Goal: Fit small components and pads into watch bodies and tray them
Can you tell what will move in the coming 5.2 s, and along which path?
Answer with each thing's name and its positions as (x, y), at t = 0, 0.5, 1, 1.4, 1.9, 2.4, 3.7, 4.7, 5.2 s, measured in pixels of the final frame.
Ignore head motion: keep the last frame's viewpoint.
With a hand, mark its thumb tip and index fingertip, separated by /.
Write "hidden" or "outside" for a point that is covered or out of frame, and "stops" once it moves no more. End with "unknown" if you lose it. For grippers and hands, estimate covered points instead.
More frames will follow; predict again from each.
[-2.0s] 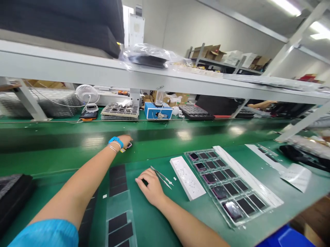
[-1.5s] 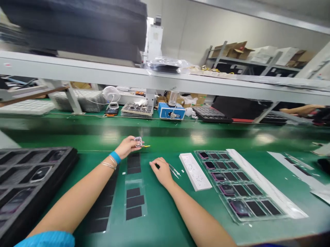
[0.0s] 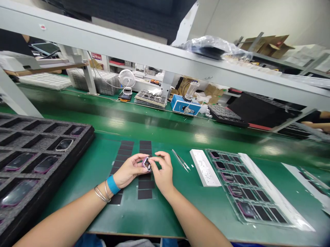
purple watch body with yellow battery: (147, 164) (145, 162) (143, 163) (143, 162) (143, 161) (144, 161) (145, 164) (144, 166) (147, 172)
left hand: (148, 171)/(148, 157) (145, 167)/(147, 154) (146, 172)/(145, 157) (148, 170)/(144, 155) (146, 167)/(141, 153) (147, 170)/(144, 153) (146, 171)/(143, 155) (144, 170)/(143, 158) (147, 174)/(150, 165)
right hand: (152, 160)/(149, 160) (151, 161)/(150, 159) (146, 167)/(146, 166) (144, 167)/(147, 167) (144, 166)/(147, 165) (145, 165)/(147, 165) (151, 165)/(150, 166) (154, 169)/(151, 164) (150, 165)/(146, 163)

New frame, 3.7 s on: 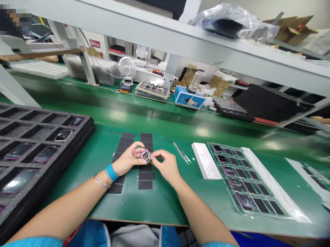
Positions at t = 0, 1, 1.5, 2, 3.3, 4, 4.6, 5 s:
purple watch body with yellow battery: (146, 156) (144, 158) (148, 164) (143, 160) (142, 158) (142, 159) (142, 159) (146, 159)
small black pad: hidden hidden hidden (163, 152) (153, 153) (147, 156) (150, 148) hidden
left hand: (147, 163)/(143, 147) (144, 162)/(143, 150) (148, 166)/(151, 157) (148, 158)/(147, 156) (148, 154)/(146, 153) (149, 155)/(146, 154) (148, 156)/(146, 155) (150, 162)/(150, 155)
right hand: (152, 157)/(151, 158) (155, 162)/(151, 157) (151, 158)/(147, 155) (154, 153)/(152, 150) (154, 156)/(157, 157) (146, 160)/(149, 158) (147, 157)/(151, 149) (151, 154)/(150, 154)

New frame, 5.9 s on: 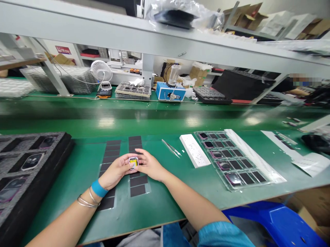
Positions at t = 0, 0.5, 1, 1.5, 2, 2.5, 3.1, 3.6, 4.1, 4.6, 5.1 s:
purple watch body with yellow battery: (133, 163) (135, 164) (133, 156) (132, 158) (121, 148) (8, 130) (15, 146) stops
left hand: (136, 163)/(138, 156) (139, 165)/(142, 156) (132, 158)/(134, 147) (133, 163)/(134, 148) (122, 152)/(120, 140) (23, 127)/(18, 128) (97, 122)/(88, 114) (135, 142)/(134, 134) (137, 145)/(138, 136) stops
right hand: (134, 169)/(134, 152) (133, 171)/(132, 155) (143, 151)/(143, 145) (142, 154)/(140, 149) (143, 151)/(141, 148) (144, 151)/(142, 148) (143, 149)/(141, 146) (137, 140)/(135, 135) (137, 142)/(135, 136) stops

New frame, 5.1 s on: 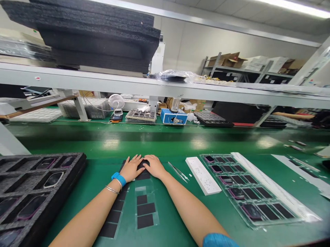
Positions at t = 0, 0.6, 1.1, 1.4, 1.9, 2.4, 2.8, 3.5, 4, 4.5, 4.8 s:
clear strip full of black pads: (117, 204) (117, 204) (117, 204) (117, 204) (117, 204) (117, 204) (110, 198) (99, 191) (128, 173) (121, 152) (126, 150)
clear strip partly filled with black pads: (144, 193) (144, 193) (144, 193) (144, 193) (144, 193) (144, 193) (141, 189) (116, 181) (135, 175) (134, 159) (143, 167)
left hand: (144, 168)/(144, 158) (144, 167)/(144, 157) (144, 168)/(144, 158) (141, 166)/(143, 159) (140, 164)/(142, 158) (138, 163)/(139, 158) (130, 167)/(125, 163) (119, 154)/(118, 152) (127, 151)/(128, 149) (117, 147)/(117, 146) (123, 147)/(125, 146)
right hand: (144, 164)/(142, 159) (143, 164)/(142, 158) (143, 163)/(142, 159) (143, 163)/(142, 161) (146, 160)/(143, 160) (145, 162)/(142, 157) (147, 156)/(146, 156) (136, 168)/(135, 166) (135, 166)/(136, 162) (150, 153)/(152, 150) (143, 164)/(144, 158)

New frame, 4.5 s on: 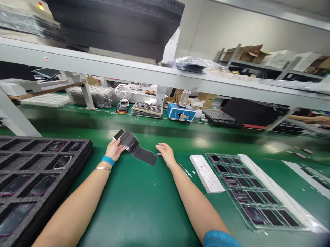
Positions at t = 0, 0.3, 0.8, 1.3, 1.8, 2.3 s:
metal tweezers: (185, 169) (185, 169) (185, 169) (185, 169) (185, 169) (172, 177)
clear strip full of black pads: (129, 143) (135, 141) (128, 161) (140, 168) (134, 171) (133, 174)
clear strip partly filled with black pads: (139, 151) (148, 159) (165, 146) (150, 159) (140, 171) (140, 174)
left hand: (123, 138)/(123, 137) (129, 138)/(130, 137) (126, 141)/(127, 140) (133, 141)/(136, 144) (139, 150)/(138, 146) (140, 152)/(137, 149)
right hand: (156, 146)/(157, 144) (147, 156)/(148, 151) (163, 142)/(163, 143) (149, 150)/(150, 152) (165, 156)/(166, 151) (172, 164)/(170, 164)

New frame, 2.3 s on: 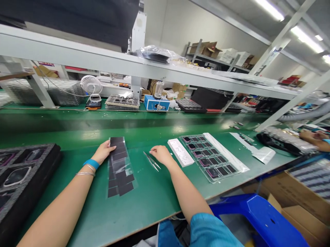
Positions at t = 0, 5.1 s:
clear strip full of black pads: (115, 168) (113, 152)
clear strip partly filled with black pads: (123, 167) (120, 154)
left hand: (120, 146)/(117, 144) (103, 144)/(102, 144)
right hand: (152, 152)/(151, 152) (133, 157)/(131, 153)

